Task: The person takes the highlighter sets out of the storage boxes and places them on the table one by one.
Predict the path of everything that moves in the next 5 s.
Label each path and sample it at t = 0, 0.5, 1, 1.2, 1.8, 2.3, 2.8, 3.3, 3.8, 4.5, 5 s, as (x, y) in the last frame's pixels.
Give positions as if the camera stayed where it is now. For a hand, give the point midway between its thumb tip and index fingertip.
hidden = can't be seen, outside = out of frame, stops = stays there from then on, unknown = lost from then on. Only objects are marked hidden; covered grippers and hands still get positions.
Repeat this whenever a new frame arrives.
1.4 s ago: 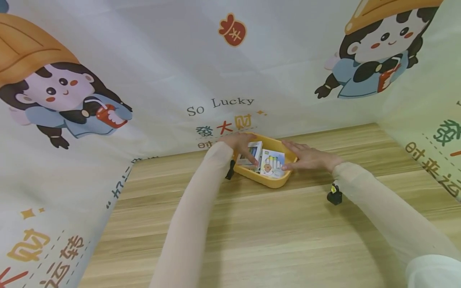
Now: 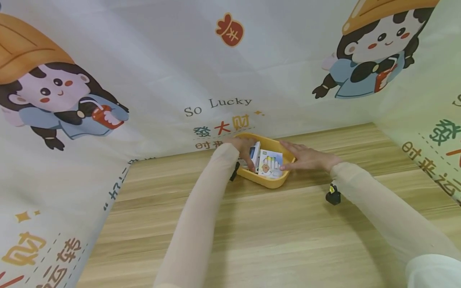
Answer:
white highlighter box with rainbow stripe: (250, 154) (249, 154) (249, 151) (247, 150) (240, 151) (238, 154) (236, 160) (237, 166) (238, 174) (236, 186) (240, 194)
left hand: (250, 153) (249, 153) (249, 149) (247, 148) (241, 147) (240, 151) (239, 158) (241, 163) (241, 171) (240, 180) (241, 190)

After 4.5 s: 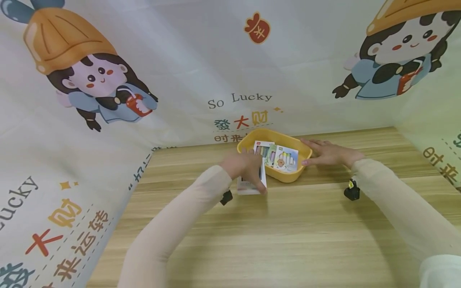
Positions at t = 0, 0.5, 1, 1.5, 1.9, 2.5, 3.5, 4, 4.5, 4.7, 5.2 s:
white highlighter box with rainbow stripe: (252, 177) (255, 185) (259, 195) (261, 201) (264, 205) (272, 210) (285, 212) (290, 212) (292, 214) (292, 214) (295, 216)
left hand: (256, 172) (257, 181) (261, 189) (262, 193) (265, 196) (273, 202) (285, 207) (289, 206) (291, 208) (291, 209) (293, 212)

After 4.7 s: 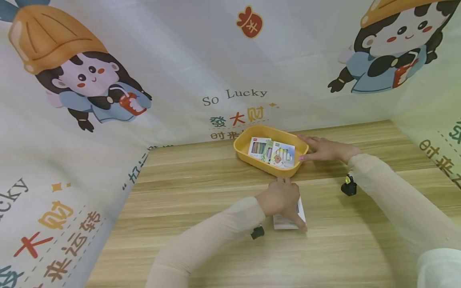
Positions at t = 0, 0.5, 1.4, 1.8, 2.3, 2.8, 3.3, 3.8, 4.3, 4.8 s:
left hand: (288, 205) (290, 208) (292, 209) (291, 209) (292, 210) (291, 210) (291, 210) (289, 201) (283, 198) (280, 182)

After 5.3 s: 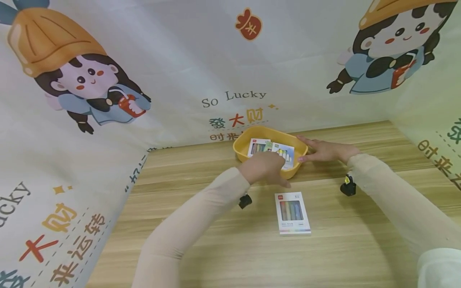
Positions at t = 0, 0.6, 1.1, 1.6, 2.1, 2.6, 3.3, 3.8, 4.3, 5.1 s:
left hand: (276, 176) (273, 165) (277, 155) (280, 149) (281, 148) (279, 150) (282, 152) (281, 153) (279, 155) (275, 156)

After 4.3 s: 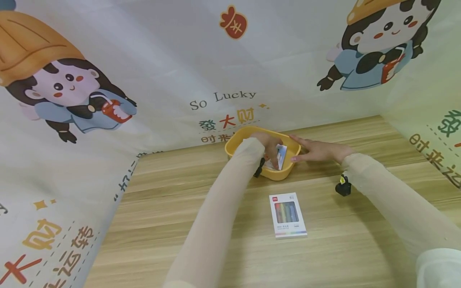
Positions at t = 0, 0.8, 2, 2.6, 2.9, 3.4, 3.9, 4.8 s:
blue and white highlighter box with cartoon lion: (277, 156) (276, 157) (275, 157) (274, 155) (271, 152) (267, 148) (264, 144) (259, 148)
left hand: (271, 155) (268, 156) (266, 156) (264, 152) (261, 151) (257, 150) (255, 144) (251, 146)

